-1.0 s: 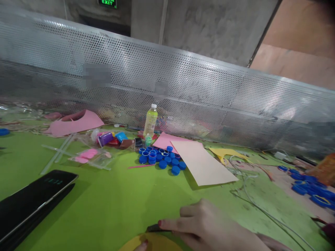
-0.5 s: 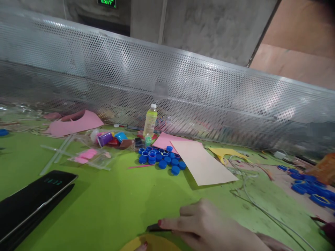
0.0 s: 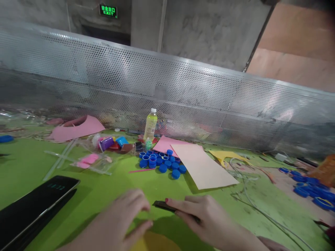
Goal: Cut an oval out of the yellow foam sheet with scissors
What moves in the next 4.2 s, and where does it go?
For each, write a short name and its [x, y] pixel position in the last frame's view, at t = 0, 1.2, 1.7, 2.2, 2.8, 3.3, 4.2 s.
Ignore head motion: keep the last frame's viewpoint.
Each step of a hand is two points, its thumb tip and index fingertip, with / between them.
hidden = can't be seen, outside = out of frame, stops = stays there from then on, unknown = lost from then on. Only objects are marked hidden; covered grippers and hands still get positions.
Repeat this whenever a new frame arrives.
yellow foam oval: [154, 244] hidden hidden [171, 244] [156, 178] [164, 183] [163, 167]
green utility knife: [174, 210] [182, 207] [188, 201] [184, 189] [198, 183] [200, 182] [203, 179]
right hand: [179, 213]/[164, 204] [176, 193]/[169, 183] [180, 186]/[176, 176] [184, 182]/[178, 172] [187, 178]/[184, 169] [190, 175]/[187, 164] [189, 176]/[186, 167]

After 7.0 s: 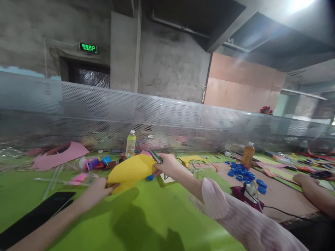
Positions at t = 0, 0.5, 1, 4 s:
yellow foam oval: [131, 172] [136, 170] [133, 171] [137, 196]
green utility knife: hidden [160, 156] [154, 155] [167, 178]
left hand: [122, 181]/[119, 183] [124, 176]/[121, 170] [121, 174]/[120, 171] [125, 191]/[125, 200]

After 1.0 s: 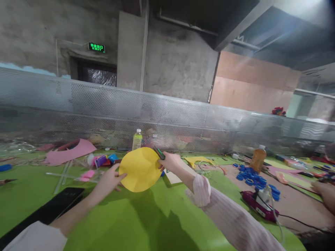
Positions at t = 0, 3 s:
yellow foam oval: [140, 169] [145, 196]
green utility knife: [161, 154] [175, 179]
left hand: [128, 173]/[127, 169] [133, 190]/[133, 198]
right hand: [159, 160]/[161, 157] [169, 185]/[168, 182]

